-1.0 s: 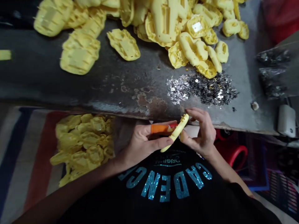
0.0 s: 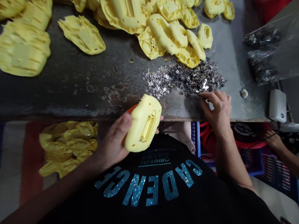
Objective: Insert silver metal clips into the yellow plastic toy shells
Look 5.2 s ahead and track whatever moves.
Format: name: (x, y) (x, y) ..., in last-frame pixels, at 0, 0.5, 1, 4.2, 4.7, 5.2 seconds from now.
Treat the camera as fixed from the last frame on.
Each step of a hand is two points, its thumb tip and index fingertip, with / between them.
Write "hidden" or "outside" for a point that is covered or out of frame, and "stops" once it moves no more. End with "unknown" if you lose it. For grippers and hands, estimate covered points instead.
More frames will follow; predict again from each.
yellow plastic toy shell: (143, 123) (146, 125) (153, 127) hidden hidden hidden
yellow plastic toy shell with speaker holes: (23, 50) (23, 50) (23, 50) (140, 127) (151, 128) (153, 135)
small silver metal clip: hidden (196, 107) (176, 119) hidden hidden hidden
left hand: (127, 111)/(155, 108) (135, 114)/(158, 111) (146, 108)/(169, 113) (137, 134)/(144, 122) (93, 165)/(155, 113) (146, 164)/(147, 109)
right hand: (201, 99)/(198, 96) (197, 110)/(195, 111) (180, 119)/(176, 119) (146, 142)/(145, 115) (174, 123)/(167, 116) (170, 126)/(170, 124)

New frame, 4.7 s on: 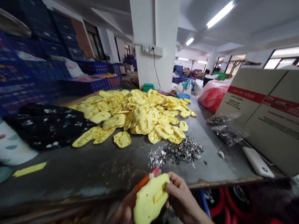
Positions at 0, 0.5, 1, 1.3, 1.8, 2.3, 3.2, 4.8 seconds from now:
yellow plastic toy shell with speaker holes: (151, 198) (152, 198) (145, 203) (147, 200) (150, 189) (149, 191) (153, 207) (154, 214)
small silver metal clip: hidden hidden hidden hidden hidden (192, 167) (169, 188) (168, 192)
left hand: (125, 206)/(155, 177) outside/(150, 178) (144, 190)/(163, 194) (146, 190)/(164, 193) (145, 175)/(164, 181) (148, 174)/(166, 184) (153, 182)/(174, 194) (149, 189)/(167, 189)
right hand: (167, 184)/(164, 184) (165, 189)/(166, 192) (158, 202)/(160, 193) (160, 201)/(162, 190) (196, 166)/(197, 166) (193, 169)/(192, 169) (172, 193)/(168, 192) (175, 195)/(164, 192)

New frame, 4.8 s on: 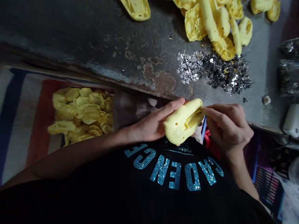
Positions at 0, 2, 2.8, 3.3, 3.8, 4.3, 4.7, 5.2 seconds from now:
yellow plastic toy shell: hidden hidden (178, 96) (179, 96) (184, 101) (183, 100) (186, 99) (183, 97)
right hand: (206, 115)/(199, 109) (193, 94)/(191, 93) (218, 91)/(214, 90) (230, 97)/(226, 96) (215, 104)/(212, 103) (217, 103)/(212, 104) (216, 108)/(214, 106) (220, 95)/(215, 96)

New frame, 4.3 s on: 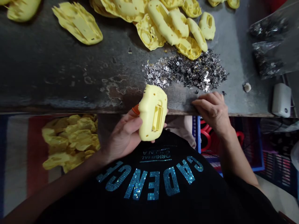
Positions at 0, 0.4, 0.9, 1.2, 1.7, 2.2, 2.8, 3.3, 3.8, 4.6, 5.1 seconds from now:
yellow plastic toy shell: (153, 113) (154, 111) (151, 111) (151, 108) (150, 109) (152, 110) (159, 117) (154, 125) (156, 126) (158, 125) (165, 122)
small silver metal clip: hidden hidden hidden hidden hidden hidden (187, 109) (164, 117) (168, 119) hidden hidden
left hand: (140, 116)/(156, 103) (144, 115)/(159, 103) (136, 113)/(154, 103) (135, 105)/(159, 99) (134, 107)/(158, 98) (136, 108)/(161, 99) (145, 112)/(170, 110) (140, 119)/(169, 121) (143, 119)/(172, 121) (147, 114)/(173, 119) (156, 135)/(166, 110)
right hand: (197, 104)/(192, 105) (197, 109)/(194, 107) (196, 95)/(193, 96) (193, 102)/(190, 99) (195, 110)/(189, 107) (193, 105)/(190, 108) (187, 112)/(186, 111) (169, 121)/(163, 122) (172, 122)/(167, 122) (172, 124)/(160, 125) (166, 122)/(166, 98)

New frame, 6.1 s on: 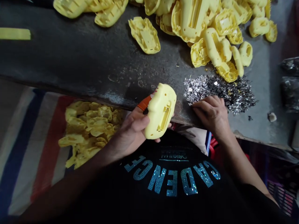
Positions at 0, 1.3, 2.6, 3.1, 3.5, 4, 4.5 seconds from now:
yellow plastic toy shell: (160, 111) (177, 121) (194, 141) (195, 142) (193, 141) (190, 140) (193, 145)
small silver metal clip: hidden (207, 121) (206, 134) (203, 134) hidden hidden hidden
left hand: (151, 115)/(163, 95) (170, 124)/(181, 112) (190, 132)/(206, 133) (192, 136)/(204, 132) (190, 135)/(204, 129) (183, 132)/(203, 125) (194, 152)/(198, 122)
right hand: (195, 107)/(192, 109) (210, 121)/(207, 122) (207, 134)/(208, 133) (207, 133)/(211, 132) (203, 130)/(208, 133) (205, 138)/(193, 137) (201, 138)/(195, 121)

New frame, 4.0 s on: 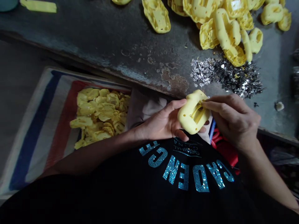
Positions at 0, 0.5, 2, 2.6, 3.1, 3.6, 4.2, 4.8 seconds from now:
yellow plastic toy shell with speaker holes: (222, 28) (222, 28) (221, 20) (184, 108) (192, 110) (194, 114) (199, 119) (196, 124)
small silver metal clip: hidden hidden hidden hidden hidden (236, 108) (225, 108) (216, 109)
left hand: (189, 98)/(207, 103) (198, 113)/(203, 98) (149, 97)/(143, 65) (191, 86)/(197, 94) (197, 91)/(205, 99) (203, 95)/(208, 102) (211, 98)/(216, 111) (211, 101)/(214, 110)
right hand: (208, 110)/(197, 107) (205, 110)/(200, 91) (208, 41)/(215, 40) (234, 98)/(226, 96) (237, 100)/(233, 99) (240, 111)/(237, 109) (227, 114)/(227, 112) (215, 115)/(216, 111)

